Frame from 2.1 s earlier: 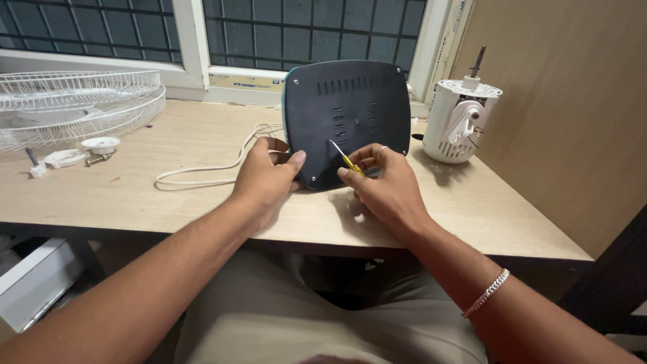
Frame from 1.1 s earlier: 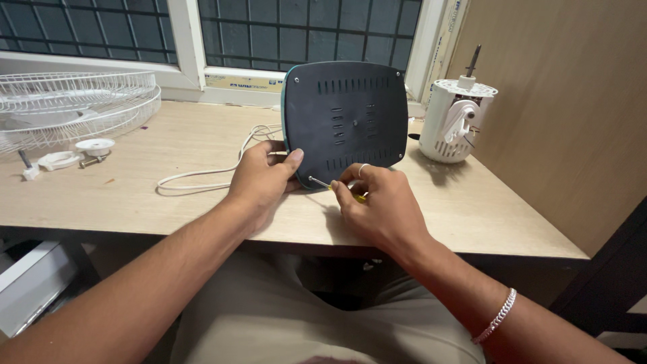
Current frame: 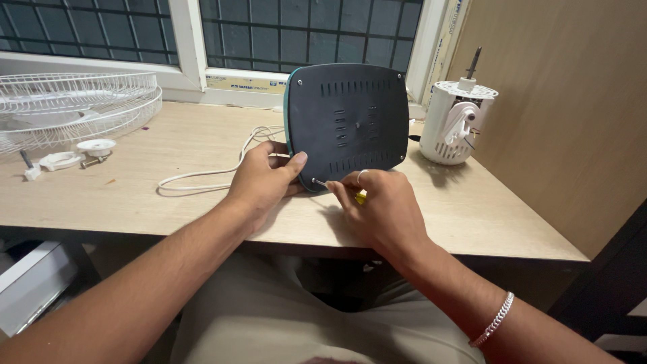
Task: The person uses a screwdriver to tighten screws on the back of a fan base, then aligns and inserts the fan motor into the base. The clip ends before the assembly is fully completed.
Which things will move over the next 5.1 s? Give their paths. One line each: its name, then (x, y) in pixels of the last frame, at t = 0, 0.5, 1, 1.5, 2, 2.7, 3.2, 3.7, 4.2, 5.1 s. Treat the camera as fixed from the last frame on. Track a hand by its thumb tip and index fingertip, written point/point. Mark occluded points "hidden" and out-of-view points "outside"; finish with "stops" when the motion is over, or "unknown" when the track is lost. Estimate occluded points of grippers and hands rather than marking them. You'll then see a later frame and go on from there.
yellow-handled screwdriver: (353, 195) (350, 197) (347, 195) (347, 194) (347, 194) (350, 196) (346, 195) (345, 194) (326, 188) (329, 188)
right hand: (330, 187)/(336, 184) (329, 193)/(337, 189) (330, 196)/(341, 189) (331, 198)/(342, 190) (334, 199)/(340, 188) (332, 189)/(344, 190) (330, 192)/(340, 189) (332, 203)/(335, 187) (334, 193)/(342, 198) (333, 193)/(340, 190)

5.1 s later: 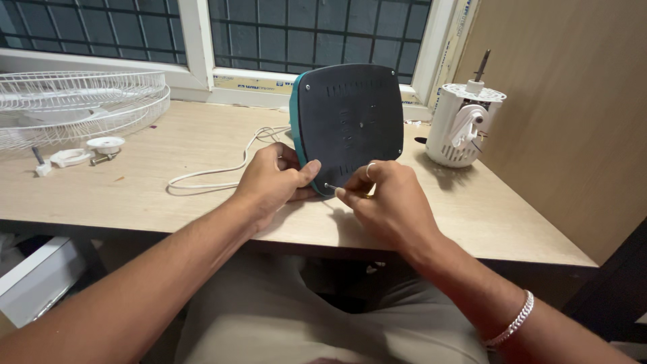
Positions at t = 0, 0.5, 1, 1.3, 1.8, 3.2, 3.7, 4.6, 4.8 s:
turquoise fan base with black underside: (349, 125) (364, 128) (362, 126) (362, 126) (362, 127) (363, 129) (357, 118) (357, 108) (348, 102)
yellow-handled screwdriver: (336, 188) (332, 190) (347, 195) (329, 191) (327, 190) hidden hidden (438, 191) (438, 191)
left hand: (314, 160)/(307, 163) (313, 159)/(308, 163) (314, 159)/(317, 165) (314, 161)/(316, 164) (312, 162)/(315, 166) (325, 160)/(313, 161) (312, 162)/(305, 143) (295, 150)/(286, 120) (276, 132)/(263, 90)
right hand: (340, 193)/(347, 190) (337, 197)/(352, 191) (341, 198)/(341, 191) (336, 195)/(342, 192) (335, 195)/(344, 199) (422, 149)/(435, 135) (415, 139)/(440, 111) (444, 102)/(433, 98) (407, 139)/(414, 99)

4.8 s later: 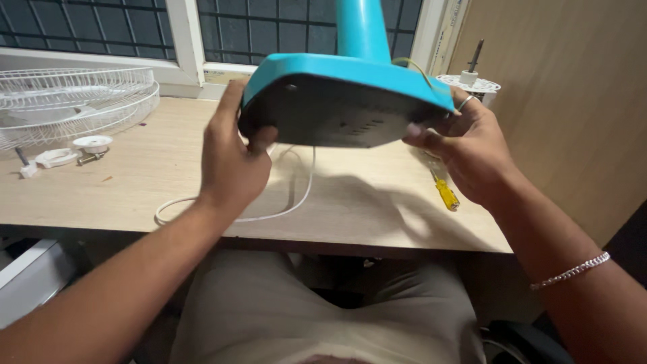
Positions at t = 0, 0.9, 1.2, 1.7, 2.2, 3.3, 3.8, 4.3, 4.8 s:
turquoise fan base with black underside: (349, 96) (319, 94) (315, 102) (298, 103) (284, 88) (108, 16) (77, 12) (48, 8) (103, 7)
white power cord: (258, 214) (256, 199) (258, 197) (253, 204) hidden (351, 173) (369, 138) (324, 125) (330, 136)
left hand: (276, 127)/(261, 84) (238, 97)/(254, 54) (234, 100)/(254, 57) (222, 94)/(237, 44) (183, 72)/(205, 26) (68, 34)/(71, 7) (57, 29)/(58, 2) (49, 34)/(49, 8) (58, 39)/(57, 15)
right hand: (410, 133)/(417, 92) (357, 66)/(368, 72) (339, 77)/(352, 87) (362, 32)/(361, 46) unknown

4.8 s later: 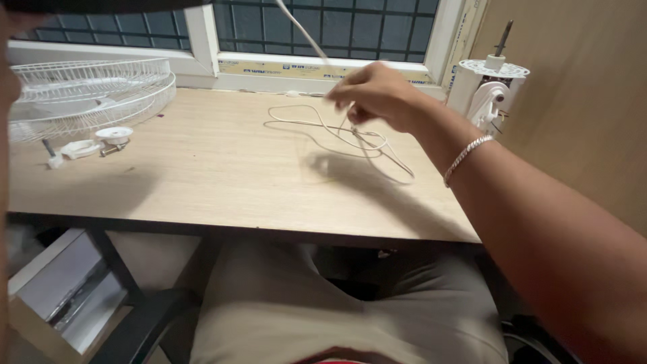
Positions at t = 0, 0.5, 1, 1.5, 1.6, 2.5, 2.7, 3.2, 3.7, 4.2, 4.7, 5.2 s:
turquoise fan base with black underside: (106, 4) (155, 25) (228, 80) (327, 119) (345, 118) (402, 84) (384, 90) (333, 82) (295, 92) (314, 94) (288, 92) (242, 92)
white power cord: (339, 133) (306, 144) (318, 151) (318, 151) (318, 151) (267, 95) (258, 95) (275, 126) stops
left hand: (62, 37)/(60, 12) (71, 56)/(64, 20) (189, 87)/(210, 64) (295, 112)/(324, 96) (315, 112)/(343, 89) (292, 131)/(306, 130) (264, 131)/(275, 126) (264, 56)/(323, 92) (263, 52)/(303, 80) (314, 104)/(318, 102) (290, 131)/(281, 95) (236, 132)/(223, 102)
right hand: (326, 100)/(331, 92) (355, 155)/(370, 153) (378, 84)/(350, 116) (378, 102)/(360, 127) (381, 97)/(360, 124) (441, 88)/(396, 105) (421, 96)/(389, 114) (357, 104)/(338, 121) (317, 118)/(300, 130) (313, 125)/(297, 136) (289, 130)/(284, 148) (417, 69)/(411, 64)

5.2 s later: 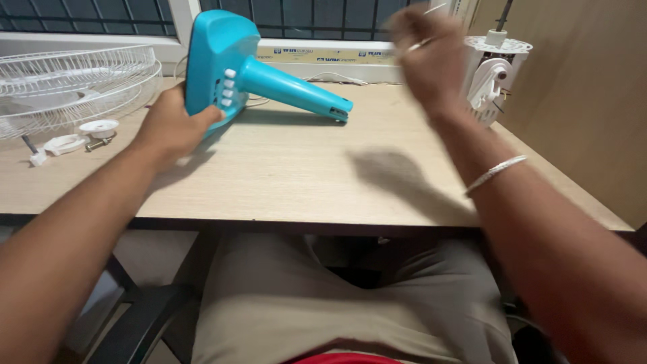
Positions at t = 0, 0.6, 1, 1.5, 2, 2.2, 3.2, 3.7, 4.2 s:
turquoise fan base with black underside: (227, 71) (221, 73) (213, 70) (203, 70) (192, 68) stops
white fan motor: (490, 83) (490, 83) (471, 80) (469, 83) (469, 81) (473, 81) (441, 76) (421, 80) (404, 83)
left hand: (223, 112)/(208, 82) (332, 99)/(309, 90) (300, 70)/(296, 86) (294, 62)/(302, 87) (294, 52)/(304, 79) (299, 53)/(307, 78) (310, 57)/(313, 73) (297, 38)/(334, 46) (300, 43)/(324, 57)
right hand: (408, 36)/(402, 32) (545, 37)/(514, 57) (509, 53)/(484, 52) (494, 60)/(483, 52) (462, 113)/(507, 47) (456, 118)/(490, 55) (419, 92)/(435, 82) (397, 91)/(428, 91) (380, 95)/(420, 85)

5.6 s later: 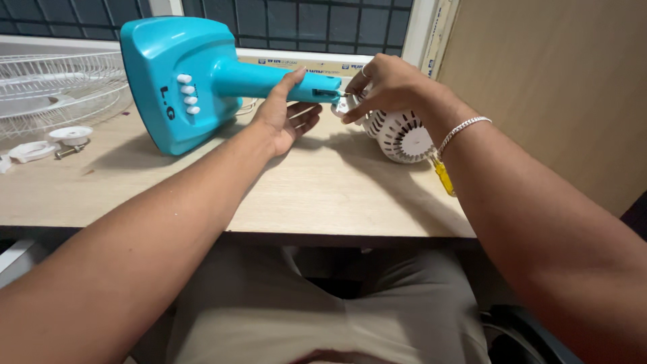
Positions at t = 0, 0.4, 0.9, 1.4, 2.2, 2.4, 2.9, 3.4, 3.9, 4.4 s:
turquoise fan base with black underside: (190, 83) (182, 83) (189, 85) (189, 86) (190, 87) (192, 87) (195, 84) (169, 87) (177, 82) (187, 86)
left hand: (300, 72)/(308, 87) (294, 86)/(292, 96) (302, 90)/(306, 97) (301, 85)/(307, 99) (304, 84)/(308, 100) (307, 86)/(310, 99) (310, 85)/(313, 98) (290, 75)/(293, 89) (294, 79)/(294, 91) (298, 79)/(299, 93)
right hand: (348, 124)/(351, 93) (349, 125)/(352, 94) (345, 122)/(347, 99) (349, 127)/(348, 95) (350, 123)/(352, 93) (348, 123)/(346, 76) (345, 127)/(344, 95) (346, 109)/(347, 88) (354, 130)/(349, 110) (343, 119)/(344, 99)

